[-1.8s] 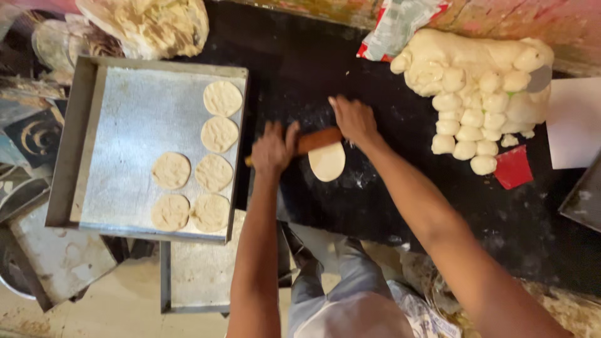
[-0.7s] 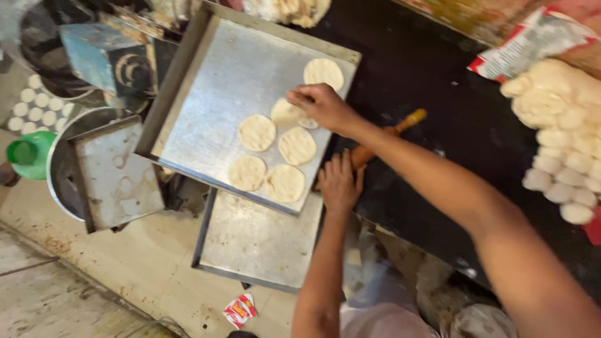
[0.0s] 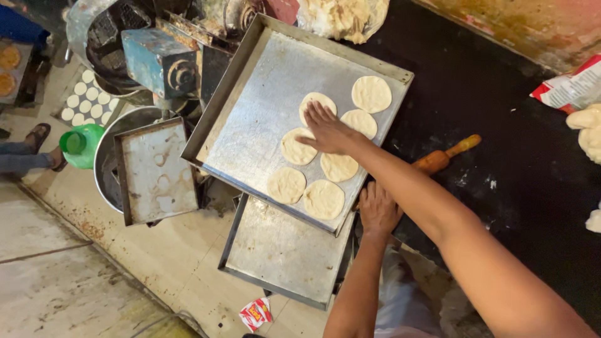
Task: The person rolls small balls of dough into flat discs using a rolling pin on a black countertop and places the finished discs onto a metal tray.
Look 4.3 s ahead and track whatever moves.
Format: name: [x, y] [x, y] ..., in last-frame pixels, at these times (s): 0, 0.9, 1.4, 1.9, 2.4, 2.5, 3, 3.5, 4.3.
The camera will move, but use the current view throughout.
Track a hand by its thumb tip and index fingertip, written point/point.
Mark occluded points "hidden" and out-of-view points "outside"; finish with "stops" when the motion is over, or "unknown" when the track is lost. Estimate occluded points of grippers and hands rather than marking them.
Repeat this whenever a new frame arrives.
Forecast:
wooden rolling pin: [424, 166] [393, 145] [390, 158] [391, 154] [387, 153] [390, 152] [395, 147] [397, 144] [445, 159]
piece of dough: [317, 110] [309, 94] stops
piece of dough: [579, 119] [579, 119] [581, 106] [475, 180] [446, 181] [459, 163] [461, 143] [459, 152] [457, 167]
left hand: [402, 199]/[392, 185] [382, 166]/[367, 151] [382, 175]/[364, 158] [386, 172]/[367, 153] [381, 169]/[362, 151] [382, 169]/[364, 150] [387, 164]/[371, 145] [390, 162]/[374, 142] [434, 172]/[423, 144]
right hand: [297, 135]/[308, 106] [498, 148]/[505, 139] [565, 104]/[570, 99] [470, 183]/[473, 163] [445, 182]/[454, 161] [457, 169]/[454, 153] [464, 158]/[455, 139] [429, 152]/[472, 109] [489, 145]/[487, 141]

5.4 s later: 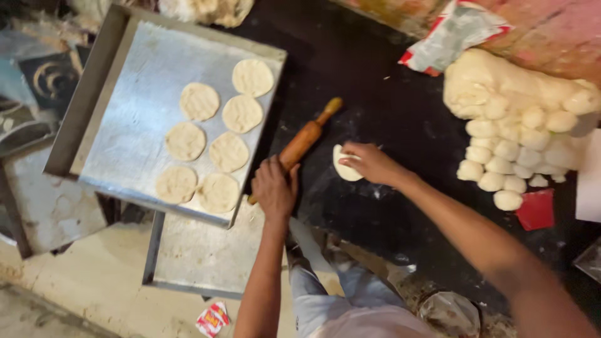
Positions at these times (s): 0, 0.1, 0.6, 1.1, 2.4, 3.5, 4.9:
wooden rolling pin: [299, 146] [297, 146] [299, 162] [300, 169] [287, 150] [279, 171] [278, 168]
piece of dough: [347, 163] [347, 163] [208, 72] [210, 79] [211, 93] stops
piece of dough: [481, 129] [481, 129] [481, 129] hidden [359, 163] [333, 181] [323, 177]
left hand: [296, 163]/[273, 153] [297, 165]/[275, 154] [303, 172]/[280, 160] [306, 179]/[286, 164] [284, 168]/[264, 155] [280, 189]/[256, 179] [280, 186]/[255, 176]
right hand: [340, 159]/[344, 151] [335, 155]/[337, 154] [218, 83]/[219, 84] [201, 80]/[208, 63] [363, 170]/[349, 158] [342, 197]/[332, 176] [331, 180]/[319, 165]

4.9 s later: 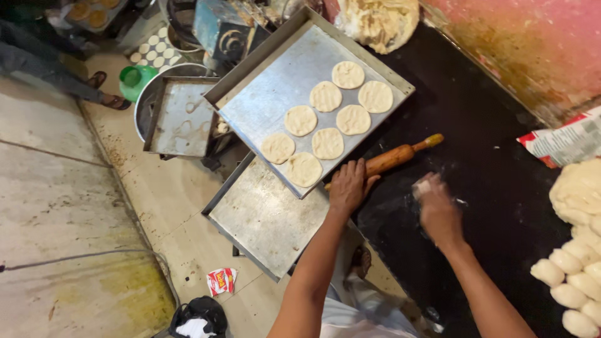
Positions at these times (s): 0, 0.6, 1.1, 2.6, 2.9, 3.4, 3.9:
wooden rolling pin: [386, 161] [397, 161] [400, 160] [408, 191] [406, 176] [426, 181] [420, 180]
piece of dough: [423, 189] [450, 194] [450, 195] [451, 209] [452, 215] [279, 135] [262, 135]
left hand: [379, 177]/[361, 159] [390, 177]/[373, 159] [396, 175]/[379, 157] [403, 211]/[394, 188] [400, 192]/[383, 171] [404, 199]/[398, 177] [398, 201]/[398, 181]
right hand: [428, 196]/[424, 177] [468, 179]/[485, 141] [416, 210]/[436, 185] [476, 195]/[492, 184] [450, 202]/[454, 203] [284, 147]/[285, 145] [258, 149]/[256, 130]

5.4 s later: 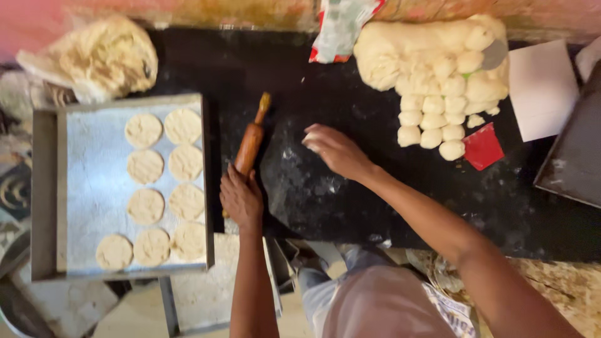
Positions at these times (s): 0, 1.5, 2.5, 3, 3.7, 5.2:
wooden rolling pin: [248, 151] [281, 163] [242, 184] [267, 175] [247, 185] [236, 166]
piece of dough: [313, 143] [292, 160] [299, 179] [99, 233] [93, 221] [93, 221]
piece of dough: [408, 135] [408, 135] [408, 135] hidden hidden [275, 163]
left hand: [253, 171]/[228, 163] [276, 172]/[254, 173] [250, 198]/[224, 201] [271, 211]/[257, 205] [248, 202]/[241, 207] [242, 185]/[217, 180]
right hand: [318, 141]/[310, 133] [298, 123]/[308, 126] [276, 189]/[279, 184] [105, 243]/[106, 241] [206, 182]/[218, 184] [284, 180]/[270, 148]

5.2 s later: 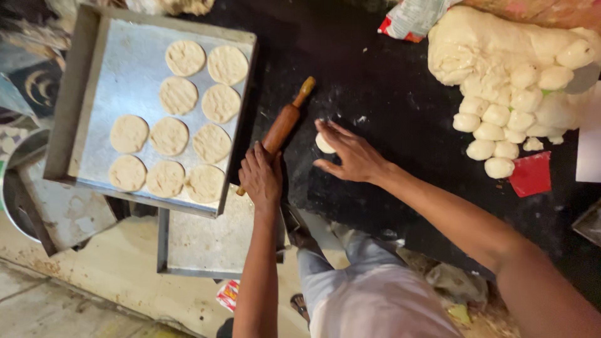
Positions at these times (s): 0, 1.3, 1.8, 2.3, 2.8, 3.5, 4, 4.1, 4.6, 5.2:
wooden rolling pin: [278, 132] [292, 162] [277, 146] [301, 132] [288, 135] [272, 129] [271, 135] [269, 132] [275, 134] [287, 123]
piece of dough: [326, 142] [314, 148] [282, 159] [117, 102] stops
piece of dough: [467, 122] [467, 122] hidden hidden hidden [430, 107] [321, 110] [312, 109] [316, 146] [302, 141]
left hand: [278, 153]/[256, 141] [288, 185]/[274, 164] [277, 160]/[253, 151] [290, 168]/[274, 160] [281, 161]/[268, 164] [271, 147]/[248, 136] [272, 153]/[247, 143] [270, 150]/[244, 139] [277, 150]/[253, 139] [271, 123]/[254, 124]
right hand: [325, 161]/[321, 124] [332, 134]/[339, 110] [261, 145]/[267, 149] [130, 73]/[135, 76] [220, 114]/[232, 118] [437, 109]/[435, 98] [329, 115]/[321, 104] [322, 117]/[312, 112] [300, 187]/[308, 149] [305, 88]/[315, 92]

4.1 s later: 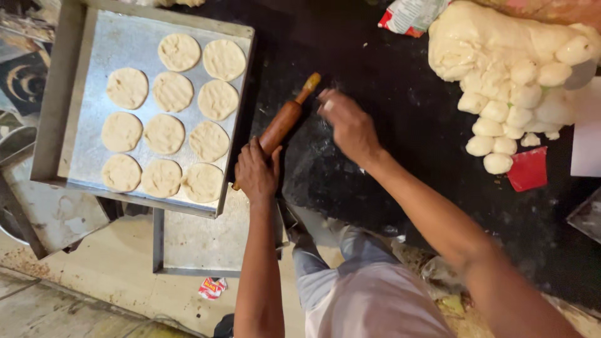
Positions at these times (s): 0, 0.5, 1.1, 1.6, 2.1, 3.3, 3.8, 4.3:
wooden rolling pin: [278, 129] [285, 131] [297, 120] [303, 126] [278, 139] [292, 129] [259, 125] [247, 121]
piece of dough: [327, 107] [330, 145] [315, 140] [315, 140] [328, 156] outside [51, 154] [51, 154]
piece of dough: [480, 146] [480, 146] [480, 146] [480, 146] [480, 146] hidden hidden [431, 106]
left hand: [278, 147]/[253, 136] [286, 148]/[262, 136] [281, 120]/[263, 120] [281, 121]/[266, 128] [281, 156]/[255, 152] [288, 150]/[273, 143] [264, 143]/[243, 153] [249, 135]/[225, 128]
right hand: [333, 115]/[323, 110] [310, 185]/[319, 147] [316, 85]/[326, 88] [324, 86]/[333, 94] [324, 147]/[324, 139] [86, 186]/[82, 180] [388, 132]/[391, 132] [425, 118]/[425, 103]

